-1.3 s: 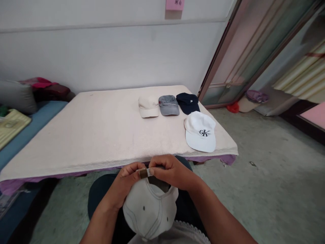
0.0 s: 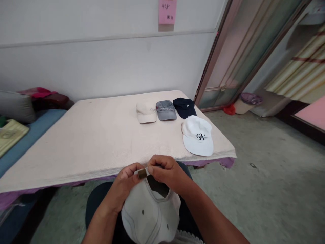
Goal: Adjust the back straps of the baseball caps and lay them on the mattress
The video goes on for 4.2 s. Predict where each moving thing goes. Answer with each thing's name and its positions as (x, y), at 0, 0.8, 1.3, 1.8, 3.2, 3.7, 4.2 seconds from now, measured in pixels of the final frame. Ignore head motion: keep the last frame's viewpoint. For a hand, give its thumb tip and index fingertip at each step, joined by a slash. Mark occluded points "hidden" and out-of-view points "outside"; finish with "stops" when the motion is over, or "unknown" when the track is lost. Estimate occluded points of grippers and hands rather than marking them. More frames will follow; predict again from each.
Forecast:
pale blue polo-logo cap: (151, 211) (149, 212) (149, 214) (147, 210) (149, 217) (149, 217) (153, 218)
left hand: (144, 173)/(143, 173) (144, 173)/(143, 173) (144, 172)/(145, 173) (144, 174)/(146, 176) (141, 179)/(141, 178) (141, 181)/(141, 179) (143, 176)/(145, 181)
right hand: (149, 169)/(151, 174) (148, 171)/(151, 176) (148, 168)/(147, 170) (150, 169)/(144, 166) (150, 178)/(152, 180) (152, 177)/(148, 176) (150, 178)/(149, 176)

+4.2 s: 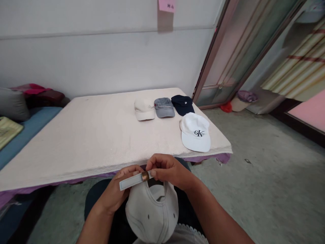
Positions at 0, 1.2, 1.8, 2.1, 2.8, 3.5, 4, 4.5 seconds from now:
pale blue polo-logo cap: (152, 211) (151, 212) (149, 209) (146, 204) (155, 186) (153, 136) (153, 139) (158, 134)
left hand: (141, 172)/(144, 176) (131, 164)/(143, 177) (138, 173)/(139, 178) (129, 170)/(133, 174) (130, 159)/(135, 162) (139, 124)/(143, 123) (142, 143)/(141, 140) (145, 144)/(145, 142)
right hand: (149, 173)/(148, 172) (148, 174)/(150, 178) (150, 166)/(150, 169) (156, 161)/(154, 161) (167, 150)/(167, 153) (168, 114)/(168, 118) (165, 140)/(166, 137) (172, 140)/(171, 136)

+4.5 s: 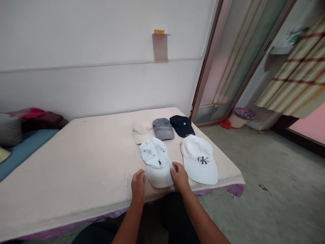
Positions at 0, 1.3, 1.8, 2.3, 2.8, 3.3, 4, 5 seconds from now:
pale blue polo-logo cap: (157, 161) (151, 167) (151, 167) (157, 163) (148, 164) (129, 172) (135, 175) (135, 180)
left hand: (142, 175)/(142, 173) (54, 241)/outside (118, 175)/(119, 182) (139, 157)/(141, 159) (135, 151)/(141, 152) (117, 155)/(123, 156) (125, 155)/(128, 158) (132, 159)/(135, 160)
right hand: (173, 169)/(172, 163) (148, 188)/(163, 140) (159, 163)/(160, 151) (168, 148)/(166, 150) (154, 151)/(151, 154) (141, 166)/(137, 164) (144, 150)/(143, 150) (134, 155)/(133, 156)

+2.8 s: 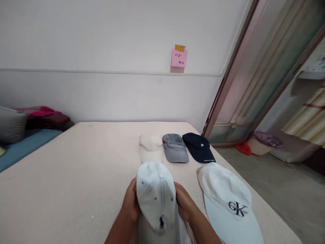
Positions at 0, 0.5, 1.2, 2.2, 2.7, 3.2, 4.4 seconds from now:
pale blue polo-logo cap: (157, 200) (130, 217) (137, 217) (136, 227) (136, 229) (135, 226) (134, 208)
left hand: (142, 177)/(148, 179) (117, 184)/(126, 185) (128, 183)/(131, 186) (136, 189)/(139, 190) (136, 192)/(140, 188) (126, 189)/(129, 186) (117, 207)/(126, 197)
right hand: (167, 182)/(162, 185) (150, 209)/(144, 203) (152, 176)/(151, 175) (140, 183)/(138, 185) (143, 180)/(139, 185) (149, 174)/(150, 181) (156, 170)/(157, 166)

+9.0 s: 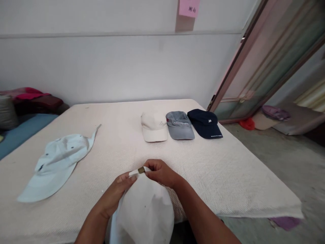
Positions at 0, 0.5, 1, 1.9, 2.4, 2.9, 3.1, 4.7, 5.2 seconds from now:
white CK cap: (144, 209) (147, 210) (147, 211) (140, 204) (128, 198) (146, 186) (145, 188) hidden hidden
left hand: (136, 178)/(141, 177) (142, 173)/(144, 170) (140, 170)/(145, 174) (118, 167)/(121, 167) (105, 161)/(115, 159) (120, 188)/(126, 184) (124, 211)/(127, 197) unknown
right hand: (146, 175)/(144, 173) (142, 172)/(140, 169) (143, 169)/(145, 173) (151, 158)/(151, 163) (146, 163)/(140, 161) (167, 147)/(165, 144) (165, 147)/(163, 143) (151, 159)/(150, 160) (156, 162)/(154, 161)

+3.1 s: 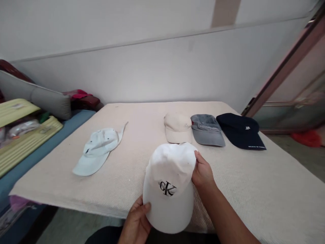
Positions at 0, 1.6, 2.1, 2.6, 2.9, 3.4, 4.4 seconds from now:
white CK cap: (169, 186) hidden hidden (99, 150) stops
beige cap: (178, 127) (178, 127) (178, 127) (178, 127) (178, 127) (178, 149) (174, 188)
right hand: (192, 150)/(189, 145) (177, 159)/(175, 160) (183, 163)/(180, 162) (193, 163)/(189, 159) (200, 161)/(196, 158) (207, 154)/(203, 156) (207, 170)/(197, 171)

